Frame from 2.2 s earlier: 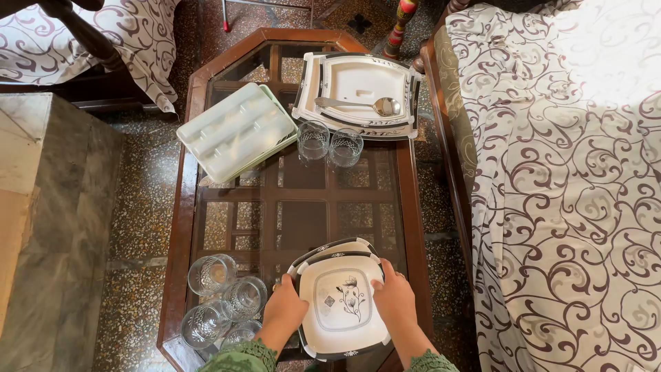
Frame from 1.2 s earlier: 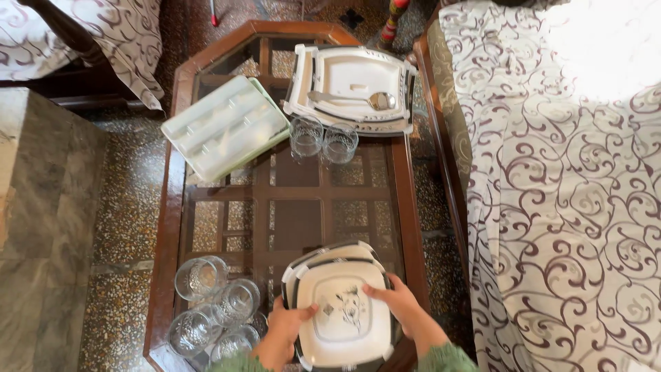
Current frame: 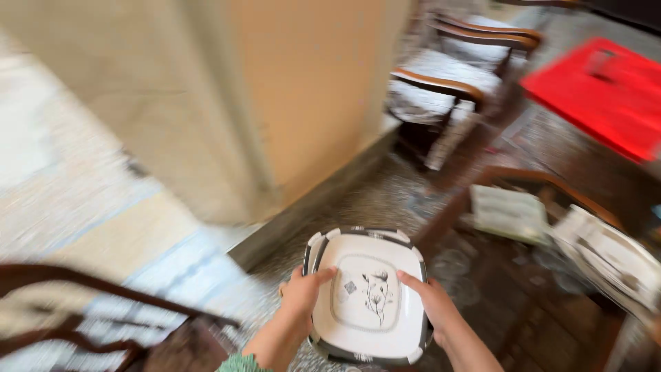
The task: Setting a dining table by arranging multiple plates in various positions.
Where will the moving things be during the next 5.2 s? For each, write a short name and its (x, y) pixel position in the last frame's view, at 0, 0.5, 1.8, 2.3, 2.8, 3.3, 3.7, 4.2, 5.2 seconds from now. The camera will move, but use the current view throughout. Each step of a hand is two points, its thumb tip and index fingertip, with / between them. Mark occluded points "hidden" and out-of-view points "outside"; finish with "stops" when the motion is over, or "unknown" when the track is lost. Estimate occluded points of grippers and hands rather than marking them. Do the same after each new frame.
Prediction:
stack of small white floral plates: (367, 296) (158, 317) hidden hidden hidden hidden hidden hidden hidden
stack of large white floral plates: (366, 296) (180, 308) outside hidden hidden hidden hidden hidden hidden
left hand: (333, 269)/(301, 265) (108, 335)/(104, 345) unknown
right hand: (402, 272)/(408, 283) (187, 260)/(206, 266) outside unknown

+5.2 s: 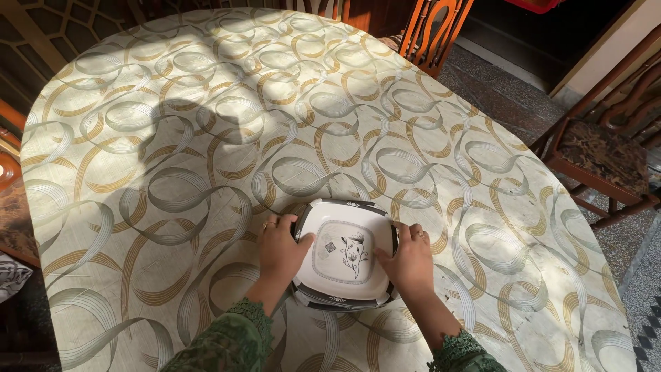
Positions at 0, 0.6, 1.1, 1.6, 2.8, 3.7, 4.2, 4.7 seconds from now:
stack of small white floral plates: (344, 251) (344, 252) (292, 210) (259, 177) (280, 172) stops
large white floral plate with black rim: hidden hidden (349, 255) (349, 255) (343, 254) (283, 334) outside outside
left hand: (312, 236)/(292, 219) (308, 239)/(305, 228) (256, 222)/(241, 199) (247, 197)/(218, 188) (301, 242)/(287, 218) (213, 366)/(188, 326) outside outside
right hand: (376, 251)/(397, 222) (382, 265)/(382, 251) (357, 205)/(353, 191) (370, 238)/(369, 215) (383, 262)/(395, 234) (352, 330)/(352, 287) outside/(263, 328) outside/(215, 340)

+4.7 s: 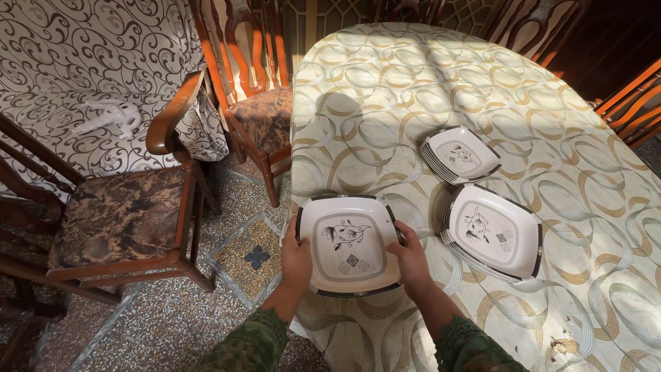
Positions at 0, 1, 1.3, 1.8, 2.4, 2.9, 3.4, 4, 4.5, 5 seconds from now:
large white floral plate with black rim: (349, 245) (352, 246) (355, 247) (378, 238) stops
large white floral plate with black rim: (494, 230) (494, 230) (494, 230) (494, 230) (492, 226) (492, 226) (565, 285) outside outside outside
left hand: (307, 239)/(297, 215) (319, 235)/(300, 222) (312, 230)/(301, 220) (399, 200)/(391, 189) (460, 220)/(450, 203) (464, 212)/(446, 197) (516, 254)/(518, 228) (574, 368)/(585, 348) outside/(572, 361) outside/(581, 359)
right hand: (390, 246)/(394, 224) (389, 247)/(394, 225) (396, 243)/(402, 226) (485, 251)/(491, 234) (534, 259)/(546, 250) (541, 256)/(540, 247) (600, 336)/(616, 324) outside outside outside

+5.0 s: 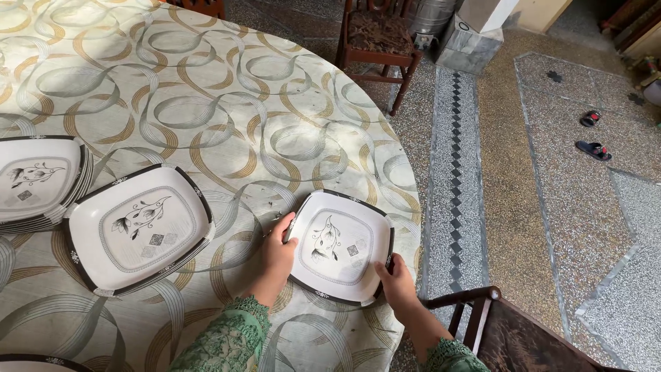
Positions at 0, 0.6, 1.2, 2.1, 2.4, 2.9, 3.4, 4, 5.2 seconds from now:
large white floral plate with black rim: (340, 247) (342, 246) (327, 237) stops
left hand: (297, 240)/(294, 214) (299, 242)/(293, 217) (275, 187)/(271, 173) (322, 184)/(316, 167) (343, 160)/(333, 144) (343, 111)/(333, 101) (321, 74)/(308, 69) (268, 82)/(251, 83) (271, 127)/(252, 152)
right hand: (377, 263)/(381, 262) (380, 258)/(382, 254) (375, 191)/(384, 171) (422, 187)/(414, 167) (442, 154)/(430, 136) (433, 114)/(421, 98) (404, 56)/(388, 46) (331, 26)/(310, 19) (225, 53)/(199, 65)

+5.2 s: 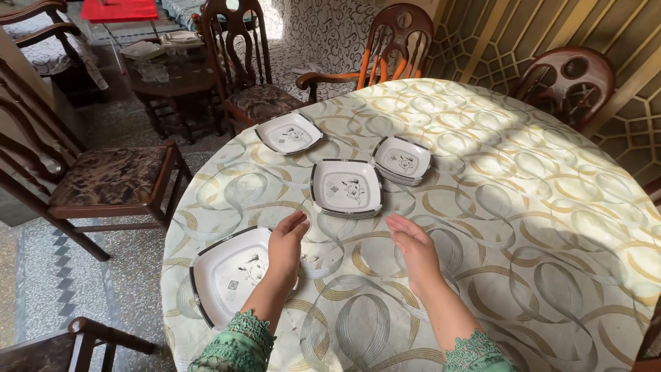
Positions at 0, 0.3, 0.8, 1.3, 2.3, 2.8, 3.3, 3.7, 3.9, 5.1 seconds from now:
large white floral plate with black rim: (346, 186) (346, 186) (347, 191) (352, 195) (408, 288) (457, 358) (463, 363) (463, 361) (463, 357) (512, 347)
left hand: (305, 223)/(301, 211) (302, 230)/(299, 220) (319, 213)/(314, 208) (320, 213)/(315, 202) (377, 305)/(372, 303) outside (405, 367)/(385, 336) outside/(387, 335) (399, 367)/(383, 333) (396, 351)/(382, 325)
right hand: (396, 233)/(392, 215) (382, 236)/(380, 221) (380, 219)/(382, 211) (384, 213)/(393, 206) (458, 307)/(460, 285) (502, 366)/(496, 340) (486, 360)/(484, 328) (489, 359)/(481, 328) (484, 347)/(479, 321) (465, 323)/(450, 291)

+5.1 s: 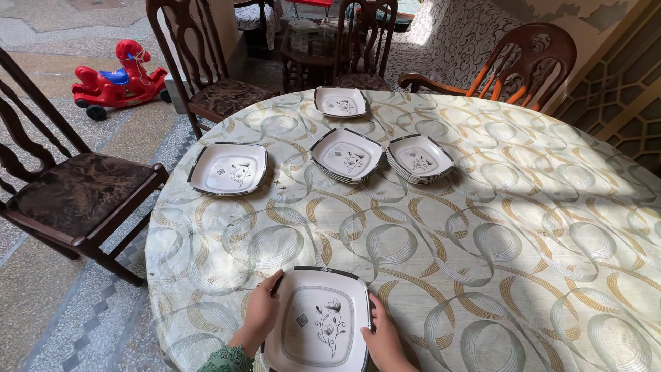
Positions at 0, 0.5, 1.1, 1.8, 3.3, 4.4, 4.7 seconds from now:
stack of large white floral plates: (346, 156) (346, 156) (346, 156) (341, 154) (378, 228) (395, 236) (390, 243)
large white floral plate with black rim: (319, 322) (324, 319) (313, 288) stops
left hand: (273, 294)/(279, 270) (278, 312)/(280, 287) (293, 254)/(288, 235) (314, 191)/(319, 172) (377, 282)/(385, 267) (354, 255)/(352, 239) (349, 245)/(347, 239)
right hand: (361, 328)/(371, 295) (375, 330)/(379, 296) (364, 273)/(376, 248) (348, 194)/(343, 174) (404, 280)/(393, 265) (434, 263)/(430, 243) (432, 255)/(436, 240)

